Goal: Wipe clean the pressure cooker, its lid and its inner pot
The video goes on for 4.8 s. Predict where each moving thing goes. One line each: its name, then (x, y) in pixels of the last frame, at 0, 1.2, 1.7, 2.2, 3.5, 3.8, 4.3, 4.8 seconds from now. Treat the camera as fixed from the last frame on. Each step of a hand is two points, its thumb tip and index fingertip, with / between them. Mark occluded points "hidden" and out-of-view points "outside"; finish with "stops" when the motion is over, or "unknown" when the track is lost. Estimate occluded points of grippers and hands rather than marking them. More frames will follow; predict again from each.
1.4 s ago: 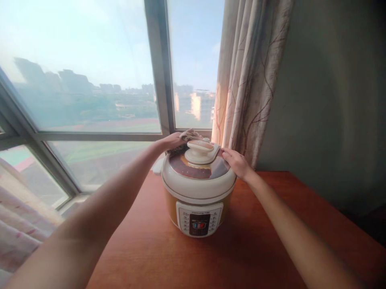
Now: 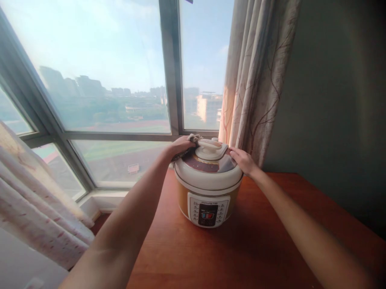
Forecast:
gray-brown patterned cleaning cloth: (188, 144) (184, 160) (184, 157) (188, 149) (223, 181) (210, 179) (194, 164) (223, 171)
left hand: (198, 147)/(199, 144) (190, 179)/(197, 162) (198, 152)/(205, 147) (195, 159)/(205, 147) (235, 222)/(250, 195) (214, 199)/(222, 176) (207, 186)/(208, 167) (245, 209)/(253, 189)
right hand: (231, 152)/(225, 150) (231, 152)/(226, 150) (232, 152)/(227, 149) (232, 152)/(227, 149) (233, 151)/(228, 151) (237, 153)/(235, 149) (239, 149)/(234, 142) (243, 172)/(234, 162)

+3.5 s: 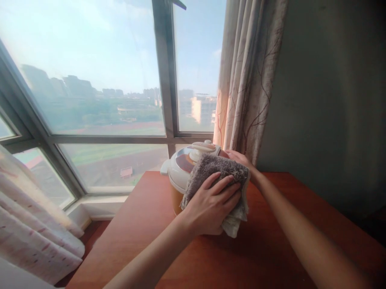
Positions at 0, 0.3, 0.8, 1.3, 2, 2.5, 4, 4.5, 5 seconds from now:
gray-brown patterned cleaning cloth: (218, 183) (205, 181) (190, 167) (218, 172) (223, 174) (231, 162) (236, 157) (246, 168) (238, 202)
left hand: (230, 222)/(244, 195) (209, 201)/(217, 178) (202, 188)/(203, 170) (240, 210)/(247, 190) (169, 158)/(172, 152) (170, 158)/(177, 159) (170, 158)/(179, 159) (170, 162)/(178, 158) (169, 165)/(176, 159)
right hand: (227, 153)/(223, 152) (232, 155)/(229, 150) (233, 151)/(228, 144) (237, 173)/(229, 164) (200, 190)/(218, 163) (220, 164)/(213, 151) (232, 155)/(230, 156) (242, 161)/(233, 164) (228, 208)/(232, 195)

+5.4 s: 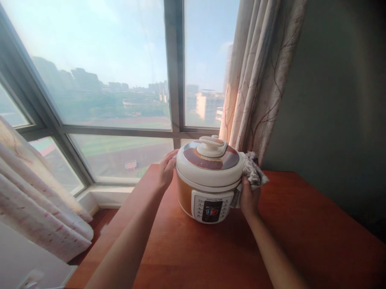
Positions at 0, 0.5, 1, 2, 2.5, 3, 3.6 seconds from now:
gray-brown patterned cleaning cloth: (250, 173) (247, 188) (244, 202) hidden hidden (232, 211) (228, 165)

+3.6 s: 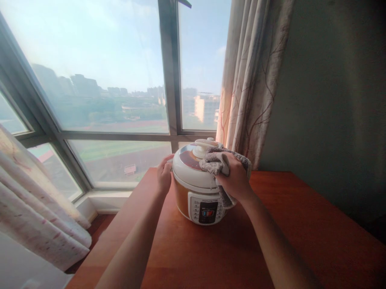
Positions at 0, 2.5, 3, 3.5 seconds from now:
gray-brown patterned cleaning cloth: (222, 167) (224, 208) (241, 179) (233, 213)
right hand: (213, 170)/(210, 159) (212, 227)/(222, 199) (233, 189)/(241, 173) (227, 210)/(232, 203)

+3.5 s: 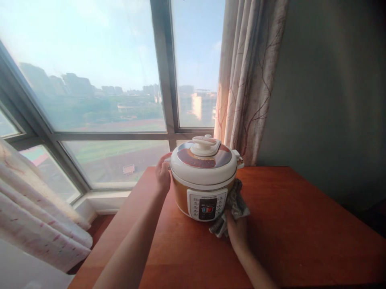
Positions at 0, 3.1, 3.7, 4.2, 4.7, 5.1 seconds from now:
gray-brown patterned cleaning cloth: (232, 209) (218, 222) (210, 207) (208, 195) (231, 218) (223, 188)
right hand: (226, 206)/(230, 198) (201, 252)/(206, 221) (214, 220)/(199, 210) (208, 216)/(198, 206) (242, 226)/(228, 229) (228, 196)/(217, 185)

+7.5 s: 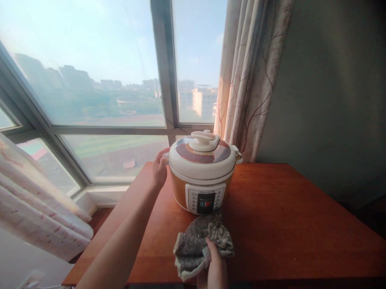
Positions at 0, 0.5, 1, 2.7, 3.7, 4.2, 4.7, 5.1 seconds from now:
gray-brown patterned cleaning cloth: (202, 242) (180, 244) (252, 205) (223, 224) (164, 218) (172, 205) (179, 194) (215, 210)
left hand: (166, 157)/(171, 151) (166, 157)/(171, 151) (167, 158)/(172, 151) (164, 166)/(162, 158) (159, 239)/(184, 218) unknown
right hand: (206, 237)/(201, 236) (192, 227)/(183, 232) (257, 200)/(254, 197) (222, 223)/(224, 218) (161, 237)/(155, 210) (207, 138)/(204, 131) (200, 136)/(198, 132) (201, 136)/(198, 132)

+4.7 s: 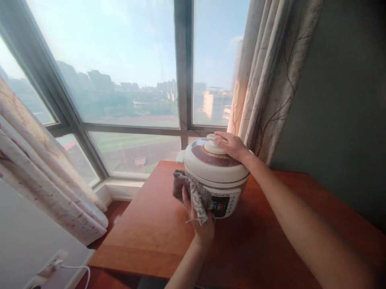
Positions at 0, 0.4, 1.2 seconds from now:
gray-brown patterned cleaning cloth: (193, 193) (227, 214) (204, 170)
left hand: (207, 203)/(197, 188) (228, 231)/(241, 221) (223, 192)/(210, 166)

